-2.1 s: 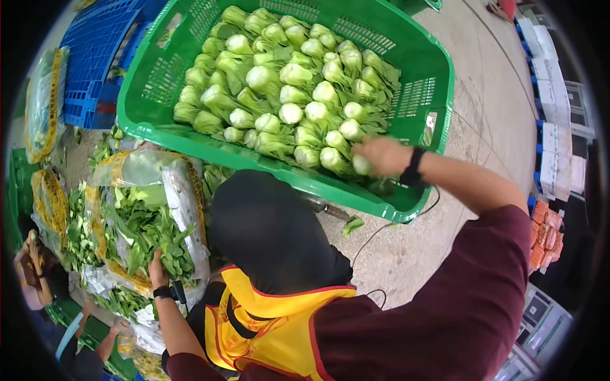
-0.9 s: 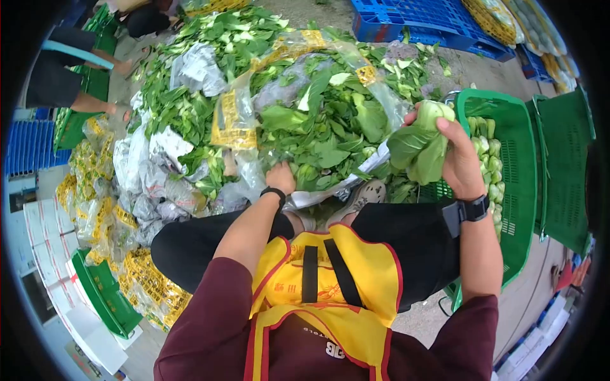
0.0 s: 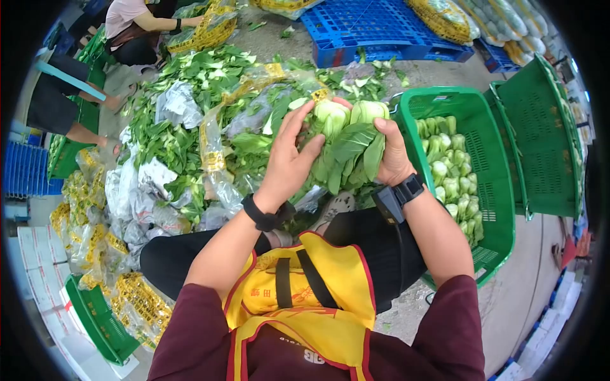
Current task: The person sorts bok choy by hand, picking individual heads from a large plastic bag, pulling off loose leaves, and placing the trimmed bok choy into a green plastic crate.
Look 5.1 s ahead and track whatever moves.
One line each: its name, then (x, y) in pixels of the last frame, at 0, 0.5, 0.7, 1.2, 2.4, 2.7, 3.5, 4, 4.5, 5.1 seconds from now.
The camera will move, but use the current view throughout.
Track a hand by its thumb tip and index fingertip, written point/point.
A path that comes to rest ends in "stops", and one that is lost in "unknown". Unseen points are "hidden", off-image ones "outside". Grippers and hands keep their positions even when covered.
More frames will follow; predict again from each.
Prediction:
bok choy head: (368, 136) (413, 149) (406, 153) (407, 151) (444, 245) hidden hidden hidden hidden hidden
bok choy head: (332, 135) (367, 148) (365, 146) (369, 144) (433, 242) hidden hidden hidden hidden hidden
bok choy head: hidden hidden hidden hidden hidden hidden hidden (267, 171) (303, 153) (294, 154)
left hand: (320, 138)/(313, 103) (335, 141)/(331, 121) (357, 150)/(352, 126) (362, 166)/(365, 158) (273, 177)/(274, 168) (245, 173)/(244, 172) (263, 190)/(256, 187) (256, 158)/(255, 153) (260, 153)/(258, 140) (232, 146)/(239, 132)
right hand: (374, 121)/(336, 104) (438, 134)/(368, 100) (430, 139)/(370, 106) (427, 144)/(371, 103) (434, 251)/(454, 242) (438, 272)/(450, 248) (266, 185)/(268, 184) (272, 174)/(269, 159) (297, 165)/(305, 142) (288, 168)/(294, 139)

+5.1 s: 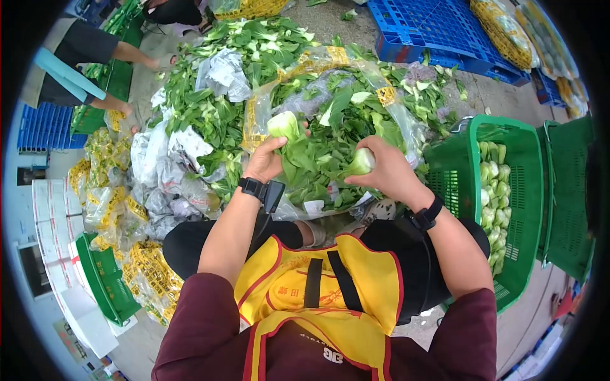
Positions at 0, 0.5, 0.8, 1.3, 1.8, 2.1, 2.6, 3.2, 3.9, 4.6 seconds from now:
bok choy head: (360, 164) (401, 155) (412, 162) (417, 162) (405, 165) (476, 233) (489, 274) hidden hidden hidden
bok choy head: (290, 142) (371, 141) (384, 146) (392, 184) (377, 165) (459, 213) hidden hidden hidden hidden
left hand: (288, 138)/(296, 121) (369, 155)/(355, 121) (386, 164)/(367, 119) (368, 180)/(376, 149) (346, 147)/(364, 138) (443, 199)/(450, 169) (346, 154)/(345, 149) (303, 162)/(298, 158) (322, 157)/(314, 157) (337, 188)/(334, 180)
right hand: (351, 178)/(363, 146) (391, 172)/(400, 133) (418, 163)/(413, 130) (409, 167)/(390, 142) (373, 184)/(391, 146) (458, 248)/(487, 211) (487, 281)/(496, 274) (485, 263)/(485, 265) (335, 165)/(332, 159) (327, 159)/(338, 157)

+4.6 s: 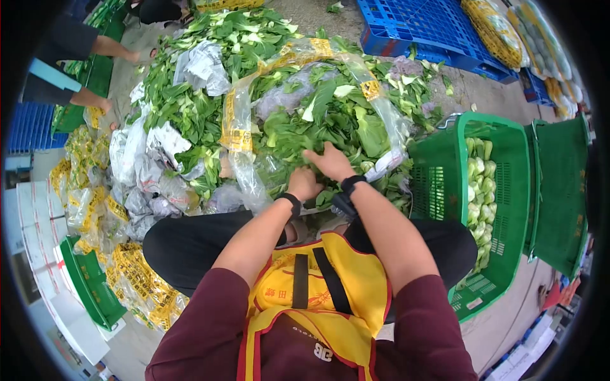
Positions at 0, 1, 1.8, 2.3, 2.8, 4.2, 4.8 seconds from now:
bok choy head: hidden (284, 166) (253, 131) (305, 132) (373, 195) hidden hidden
bok choy head: hidden hidden (287, 158) (335, 126) (402, 182) hidden hidden
left hand: (319, 184)/(315, 176) (285, 159)/(280, 147) (260, 135)/(252, 115) (313, 142)/(297, 102) (370, 189)/(377, 169) (286, 156)/(281, 150) (298, 164)/(295, 151)
right hand: (309, 154)/(319, 153) (327, 136)/(320, 138) (285, 165)/(291, 148) (318, 128)/(323, 108) (389, 185)/(385, 151) (508, 213)/(511, 209) (322, 137)/(321, 128)

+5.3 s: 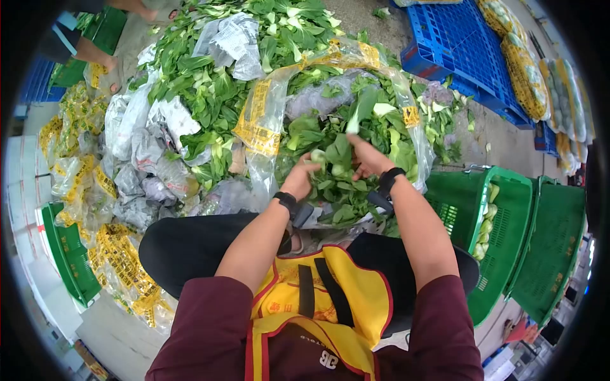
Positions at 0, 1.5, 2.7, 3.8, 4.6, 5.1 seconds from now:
bok choy head: (318, 159) (435, 296) (478, 307) (465, 299) hidden hidden
left hand: (319, 165)/(317, 153) (383, 162)/(390, 188) (463, 238)/(465, 215) (322, 148)/(318, 148) (343, 203)/(339, 181) (298, 143)/(295, 138)
right hand: (351, 141)/(349, 161) (424, 307)/(441, 281) (463, 323)/(493, 289) (464, 300)/(462, 305) (488, 304)/(465, 291) (330, 146)/(336, 131)

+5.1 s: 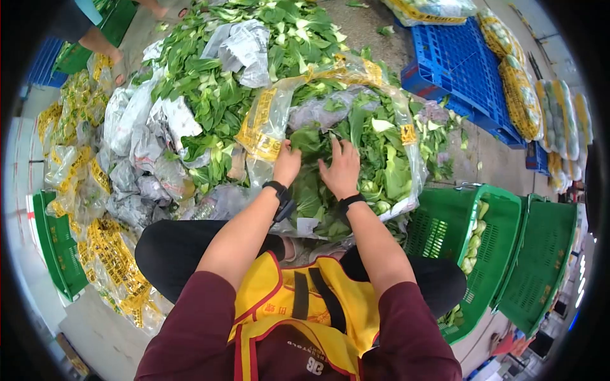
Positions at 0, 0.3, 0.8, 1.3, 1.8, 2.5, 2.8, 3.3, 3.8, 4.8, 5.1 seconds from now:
bok choy head: hidden (309, 166) (311, 176) (296, 180) (301, 197) (312, 229) (329, 219) (318, 180) (439, 238) hidden hidden
bok choy head: hidden hidden (352, 187) (339, 178) (347, 199) (342, 205) (366, 192) (381, 207) (454, 249) (459, 203) hidden
left hand: (298, 153)/(295, 148) (299, 158)/(310, 169) (309, 158)/(302, 156) (311, 170)/(310, 159) (347, 216)/(345, 187) (340, 223)/(344, 201) (353, 213)/(353, 185) (301, 136)/(329, 142) (448, 230)/(453, 176) (312, 169)/(309, 163) (337, 180)/(330, 170)
right hand: (329, 159)/(337, 145) (315, 190)/(317, 179) (351, 193)/(360, 182) (343, 188)/(355, 160) (352, 182)/(351, 172) (380, 175)/(392, 165) (362, 204)/(363, 172) (389, 209)/(374, 186) (454, 262)/(460, 210) (445, 204)/(455, 197) (504, 244)/(496, 232)

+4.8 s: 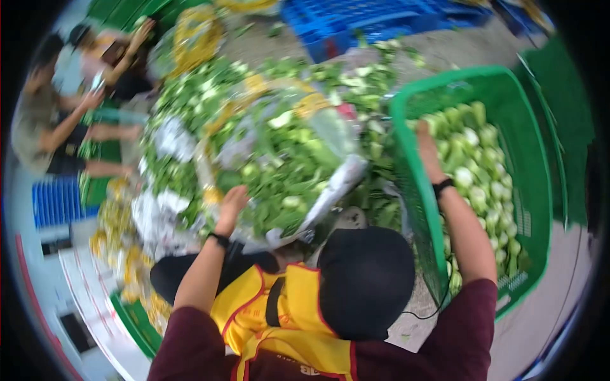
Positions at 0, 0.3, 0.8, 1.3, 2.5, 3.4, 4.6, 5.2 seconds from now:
bok choy head: hidden hidden (250, 171) (246, 174) (240, 192) (266, 219) hidden hidden
bok choy head: hidden hidden hidden hidden (220, 196) (239, 186) hidden hidden
left hand: (241, 192)/(245, 187) (279, 186)/(273, 181) (255, 169)/(247, 174) (248, 183)/(239, 170) (195, 187)/(212, 168) (202, 143)/(237, 124) (295, 197)/(284, 187) (254, 195)/(252, 180)
right hand: (405, 140)/(420, 123) (457, 143)/(449, 131) (215, 200)/(218, 204) (243, 180)/(251, 160) (229, 192)/(227, 170) (241, 216)/(228, 153) (391, 79)/(380, 75) (240, 195)/(262, 178)

